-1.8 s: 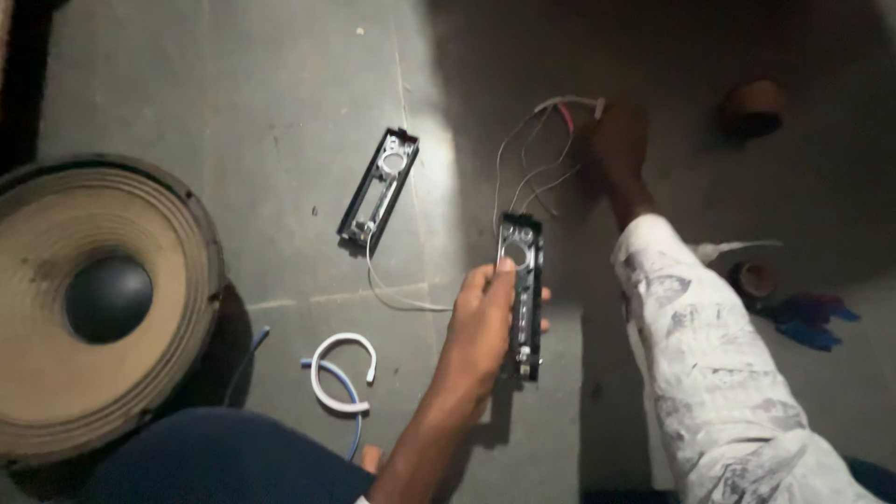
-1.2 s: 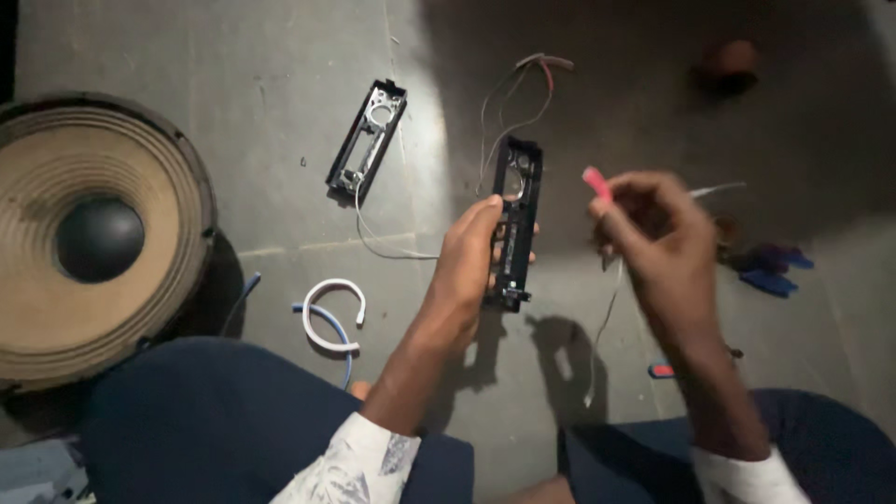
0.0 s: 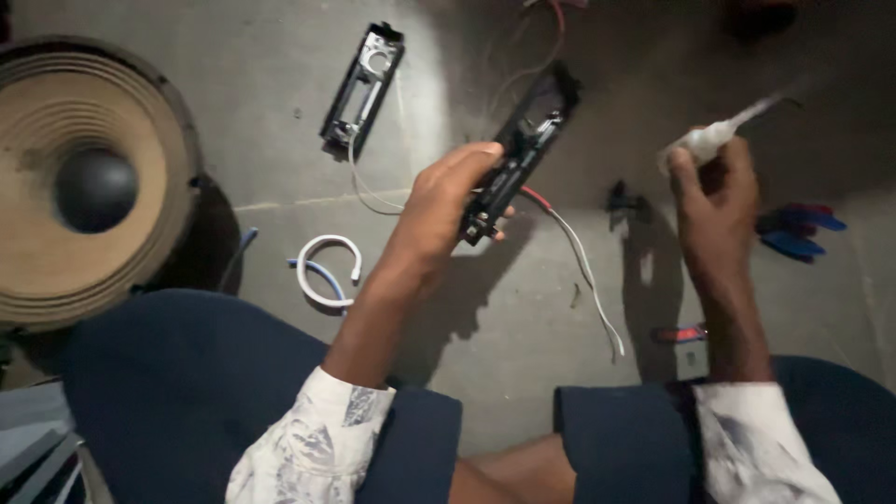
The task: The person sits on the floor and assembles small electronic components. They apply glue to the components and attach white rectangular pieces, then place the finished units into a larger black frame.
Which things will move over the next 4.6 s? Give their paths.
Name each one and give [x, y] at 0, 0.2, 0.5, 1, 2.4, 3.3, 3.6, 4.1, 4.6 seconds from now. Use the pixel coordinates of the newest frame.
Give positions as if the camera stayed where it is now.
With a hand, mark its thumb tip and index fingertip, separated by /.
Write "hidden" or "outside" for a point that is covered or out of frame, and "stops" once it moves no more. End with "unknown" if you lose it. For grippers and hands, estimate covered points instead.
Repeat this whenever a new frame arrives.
black plastic faceplate frame: [521, 151] [540, 139] [540, 119] [544, 147] [547, 152] [550, 149] [548, 149] [543, 148] [519, 132]
white glue bottle with long nozzle: [697, 146] [701, 170] [715, 165] [641, 184] [645, 184] [663, 178] [662, 177] [668, 175] [637, 153]
left hand: [486, 151]/[510, 154] [496, 165]/[521, 151] [490, 122]/[512, 121] [508, 156]/[486, 140] [509, 161]/[491, 147] [507, 159]/[489, 147] [504, 159]/[490, 147] [498, 157]/[486, 147] [477, 140]/[478, 143]
right hand: [676, 153]/[684, 142] [689, 198]/[701, 153] [708, 191]/[726, 146] [647, 207]/[652, 172] [662, 212]/[658, 171] [678, 204]/[681, 165] [680, 206]/[684, 168] [683, 205]/[693, 167] [624, 167]/[644, 148]

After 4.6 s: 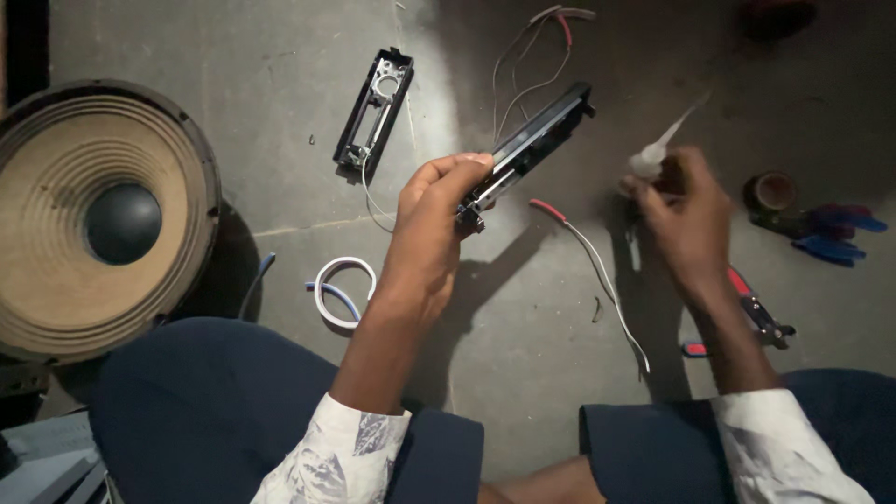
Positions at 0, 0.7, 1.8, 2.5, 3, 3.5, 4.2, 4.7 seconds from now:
black plastic faceplate frame: [525, 151] [525, 147] [539, 161] [559, 178] [559, 178] [561, 177] [563, 186] [557, 184]
red and white LED strip piece with wires: [547, 210] [547, 210] [584, 198] [575, 208] [572, 205] stops
white glue bottle with long nozzle: [645, 165] [620, 168] stops
left hand: [483, 161]/[485, 163] [481, 160]/[484, 161] [518, 202]/[508, 173] [549, 224]/[536, 183] stops
right hand: [633, 179]/[652, 159] [573, 219]/[585, 211] [584, 221]/[580, 206] [578, 229]/[576, 215] [580, 230]/[574, 219] [577, 229]/[573, 214] [566, 223]/[579, 200] [566, 229]/[564, 201]

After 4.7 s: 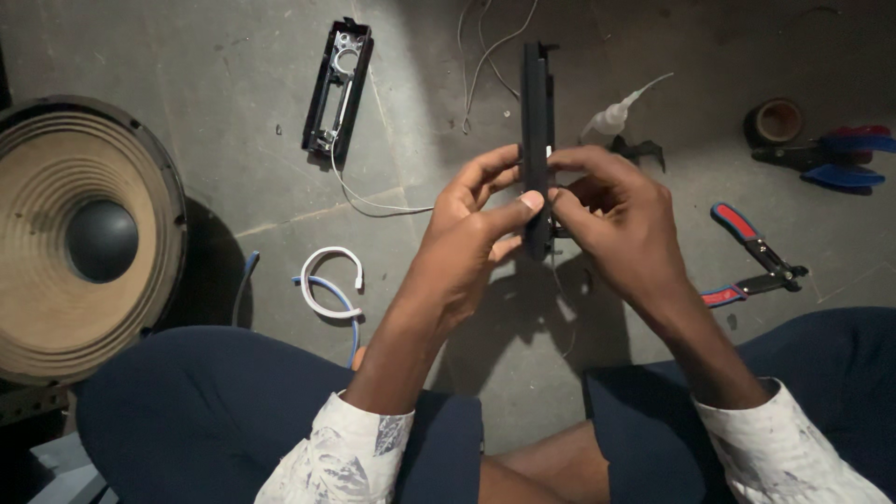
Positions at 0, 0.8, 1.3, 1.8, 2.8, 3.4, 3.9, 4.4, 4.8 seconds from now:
black plastic faceplate frame: [536, 150] [535, 145] [535, 143] [537, 141] [554, 140] [557, 141] [559, 138] [560, 138] [566, 144]
red and white LED strip piece with wires: [549, 168] [548, 170] [548, 166] [551, 164] [566, 159] [571, 161] [570, 159] [569, 166] [572, 175]
left hand: [533, 200]/[522, 155] [529, 195]/[518, 151] [532, 193]/[523, 149] [533, 193]/[523, 148] [544, 202]/[531, 147] [551, 200]/[536, 144] [552, 197]/[540, 145] [550, 195]/[543, 146] [555, 200]/[551, 154]
right hand: [552, 198]/[547, 167] [553, 203]/[545, 174] [552, 194]/[543, 168] [551, 194]/[544, 171] [559, 182]/[548, 162] [564, 181]/[557, 161] [569, 178]/[559, 160] [567, 181]/[571, 140] [569, 184]/[576, 145]

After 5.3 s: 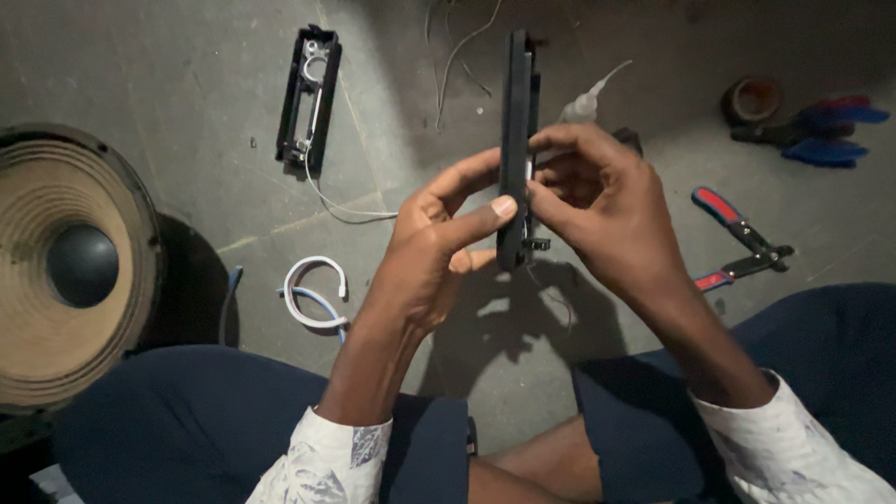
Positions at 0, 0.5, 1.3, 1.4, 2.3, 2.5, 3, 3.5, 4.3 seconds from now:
black plastic faceplate frame: [518, 148] [511, 126] [535, 140] [540, 140] [513, 155] [524, 167] [531, 181] [500, 163] [276, 136]
red and white LED strip piece with wires: [529, 179] [522, 162] hidden hidden hidden hidden hidden hidden [324, 153]
left hand: [508, 206]/[511, 159] [494, 190]/[508, 142] [499, 188]/[511, 160] [494, 181]/[511, 161] [467, 166]/[494, 155] [486, 177]/[508, 164] [494, 191]/[514, 180] [458, 172]/[489, 164] [237, 126]/[295, 149]
right hand: [527, 191]/[530, 151] [558, 158]/[554, 131] [528, 184]/[520, 184] [528, 184]/[518, 185] [518, 195]/[509, 190] [519, 195]/[509, 193] [524, 211]/[514, 202] [523, 197]/[509, 192] [494, 209]/[474, 224]

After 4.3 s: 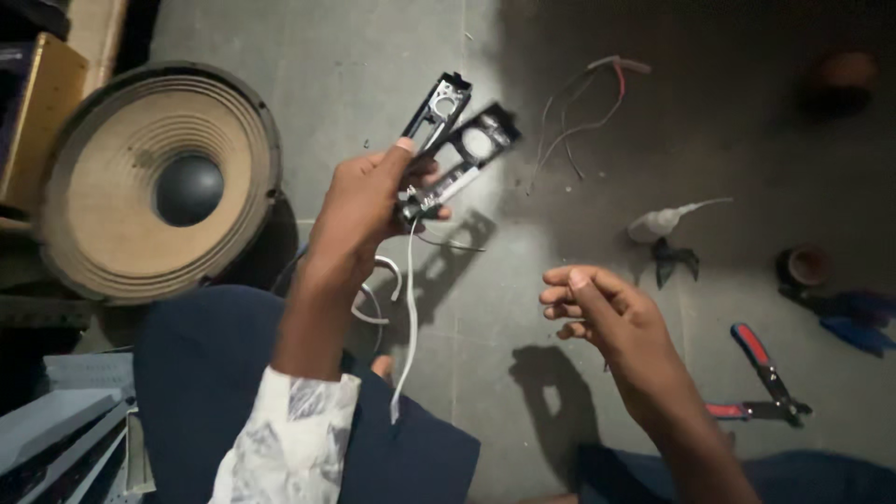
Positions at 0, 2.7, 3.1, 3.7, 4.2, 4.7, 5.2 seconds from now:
black plastic faceplate frame: [458, 164] hidden [455, 122] stops
black plastic faceplate frame: hidden outside [742, 403] [481, 189] [465, 186] [469, 177] [543, 192]
red and white LED strip piece with wires: [620, 78] [620, 78] [620, 78] [620, 78] [620, 78] [542, 185] [530, 268]
right hand: [579, 279]/[550, 283] outside [800, 473]/[811, 443] [607, 291]/[611, 277] [586, 81]/[599, 62] [544, 182]/[558, 189] [653, 244]/[682, 221]

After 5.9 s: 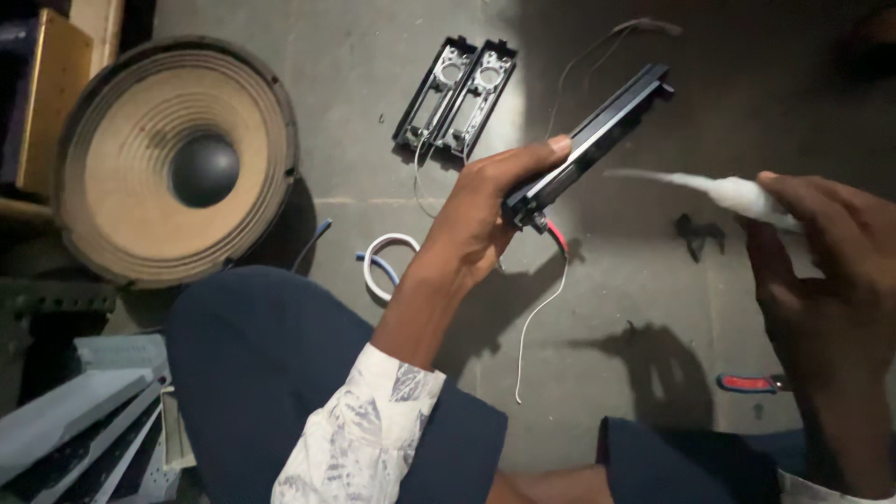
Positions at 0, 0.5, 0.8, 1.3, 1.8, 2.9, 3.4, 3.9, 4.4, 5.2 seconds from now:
black plastic faceplate frame: [588, 147] [604, 156] [606, 160] [606, 167] [607, 169] [609, 168] [610, 169] [609, 171] [610, 171] [584, 161]
white glue bottle with long nozzle: [749, 199] [709, 207] [705, 208] [703, 210] [700, 210] [717, 204] [734, 202] [736, 202] [750, 199] [850, 184]
left hand: [557, 146]/[573, 157] [573, 159]/[574, 187] [574, 166]/[582, 189] [578, 170]/[585, 192] [578, 172]/[590, 184] [579, 174]/[588, 187] [577, 174]/[588, 186] [579, 175]/[590, 184] [579, 175]/[588, 188] [562, 161]/[575, 166]
right hand: [744, 223]/[763, 177] [723, 235]/[723, 192] [721, 233]/[720, 190] [719, 238]/[713, 193] [724, 233]/[718, 192] [736, 232]/[738, 187] [748, 229]/[749, 185] [753, 231]/[755, 187] [760, 229]/[767, 186] [813, 208]/[847, 180]

